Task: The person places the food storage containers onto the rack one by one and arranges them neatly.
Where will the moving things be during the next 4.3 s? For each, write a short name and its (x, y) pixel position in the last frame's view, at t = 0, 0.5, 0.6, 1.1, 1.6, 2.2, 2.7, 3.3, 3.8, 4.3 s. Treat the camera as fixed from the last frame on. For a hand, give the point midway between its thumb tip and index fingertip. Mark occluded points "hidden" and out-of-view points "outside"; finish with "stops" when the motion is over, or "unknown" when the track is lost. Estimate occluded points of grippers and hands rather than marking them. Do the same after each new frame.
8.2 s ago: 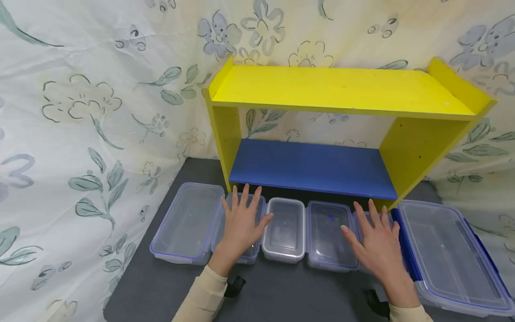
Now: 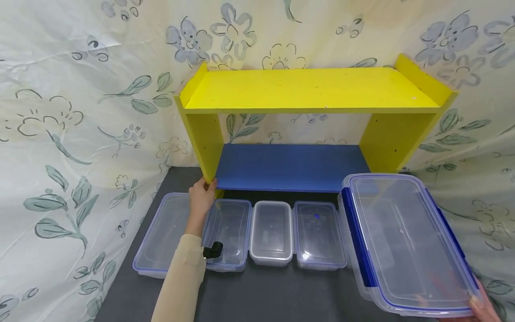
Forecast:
large clear container with dark blue clips: hidden (392, 235) (388, 232) (378, 224) (377, 219) (374, 212) (368, 203) (362, 193) (360, 187) (357, 184)

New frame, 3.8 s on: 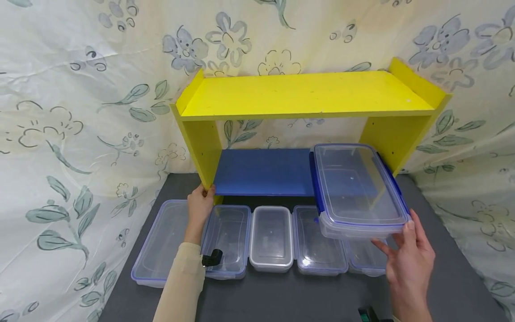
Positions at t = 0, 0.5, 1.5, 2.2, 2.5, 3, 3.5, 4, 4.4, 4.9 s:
large clear container with dark blue clips: (357, 190) (355, 186) (351, 182) (351, 180) (351, 178) (349, 174) (347, 171) (347, 170) (348, 168) (349, 165)
right hand: (412, 216) (410, 211) (399, 207) (401, 202) (400, 201) (397, 195) (392, 191) (387, 189) (388, 186) (391, 182)

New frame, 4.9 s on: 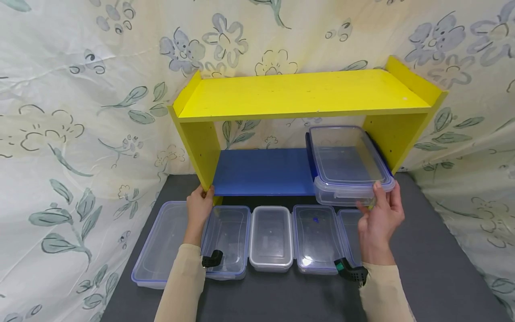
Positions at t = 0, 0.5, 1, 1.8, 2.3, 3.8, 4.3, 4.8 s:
large clear container with dark blue clips: (348, 164) (347, 161) (346, 158) (344, 154) stops
right hand: (389, 180) (387, 179) (385, 174) (385, 171) (385, 168) (390, 208) (392, 220) (387, 232)

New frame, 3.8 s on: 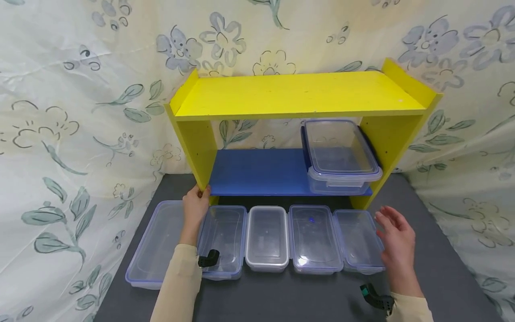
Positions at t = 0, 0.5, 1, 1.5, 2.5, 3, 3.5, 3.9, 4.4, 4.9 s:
right hand: (385, 209) (386, 222) (382, 234) (382, 242) (384, 246) (390, 252) (391, 254) (396, 255) stops

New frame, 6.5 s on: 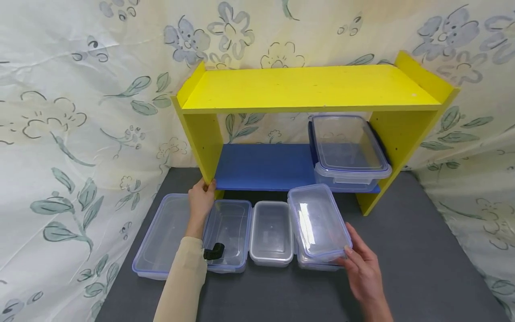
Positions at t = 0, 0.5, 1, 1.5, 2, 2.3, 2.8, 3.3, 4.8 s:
small clear container with pale blue rim: (319, 222) (307, 213) (301, 206) (298, 195) (296, 189) (295, 184) (295, 179) (294, 174) (293, 169)
right hand: (350, 235) (337, 226) (328, 219) (323, 207) (317, 202) (316, 197) (315, 192) (315, 186) (279, 188)

